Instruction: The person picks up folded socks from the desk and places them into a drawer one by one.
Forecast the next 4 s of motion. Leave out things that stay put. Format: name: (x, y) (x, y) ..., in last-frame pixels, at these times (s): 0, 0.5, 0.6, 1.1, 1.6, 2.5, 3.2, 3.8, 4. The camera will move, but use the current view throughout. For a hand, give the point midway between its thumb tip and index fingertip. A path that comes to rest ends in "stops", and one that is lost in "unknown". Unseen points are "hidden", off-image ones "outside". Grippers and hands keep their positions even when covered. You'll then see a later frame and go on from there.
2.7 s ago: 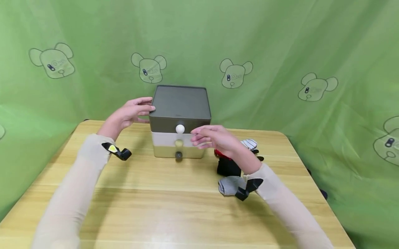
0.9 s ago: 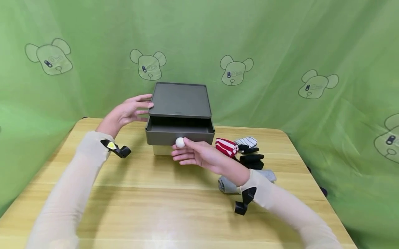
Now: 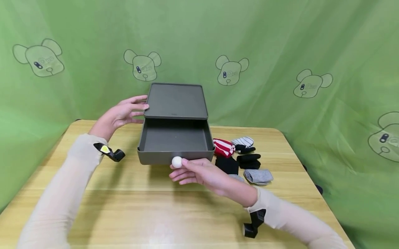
red and white striped socks: (224, 148) (224, 148) (224, 148) (224, 148) (224, 148) (223, 147) (222, 149) (226, 138) (229, 130)
right hand: (185, 164) (184, 170) (185, 170) (193, 176) (232, 128) (232, 144) (229, 145) (235, 133) (238, 126)

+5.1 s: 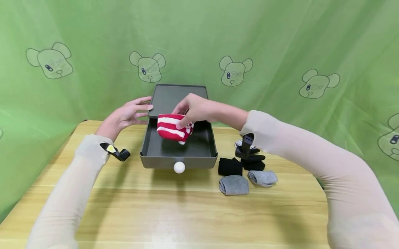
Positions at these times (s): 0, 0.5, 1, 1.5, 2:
red and white striped socks: (175, 129) (166, 137) (163, 141) stops
right hand: (185, 124) (176, 131) (173, 134) (174, 134) (178, 127)

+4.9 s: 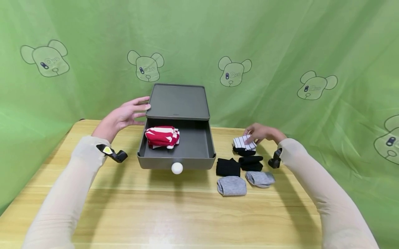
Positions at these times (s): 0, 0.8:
white and black striped socks: (244, 145) (248, 123)
right hand: (254, 141) (257, 119)

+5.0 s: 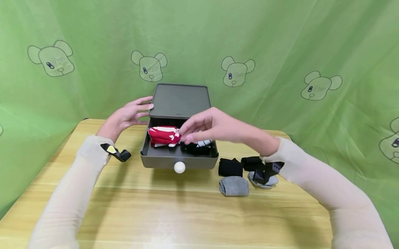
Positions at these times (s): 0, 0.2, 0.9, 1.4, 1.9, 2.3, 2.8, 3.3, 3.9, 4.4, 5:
dark gray drawer with white knob: (180, 148) (180, 148) (180, 148) (179, 147) (179, 143) (180, 138) (181, 131) (180, 127) stops
right hand: (194, 139) (191, 163) (183, 178) (183, 173) (181, 164) (184, 155) (185, 144) (186, 137) (185, 134) (186, 134) (194, 144)

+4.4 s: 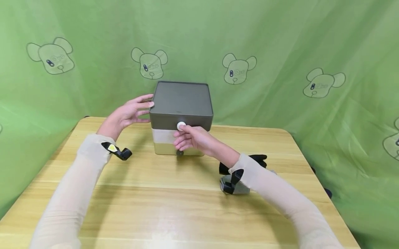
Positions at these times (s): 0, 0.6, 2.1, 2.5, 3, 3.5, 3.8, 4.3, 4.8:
white drawer with yellow knob: (169, 137) (169, 137) (179, 147) (180, 154) (179, 159) stops
right hand: (187, 133) (195, 142) (187, 158) (187, 171) (186, 181) (186, 185) (187, 186) (221, 167) (237, 156)

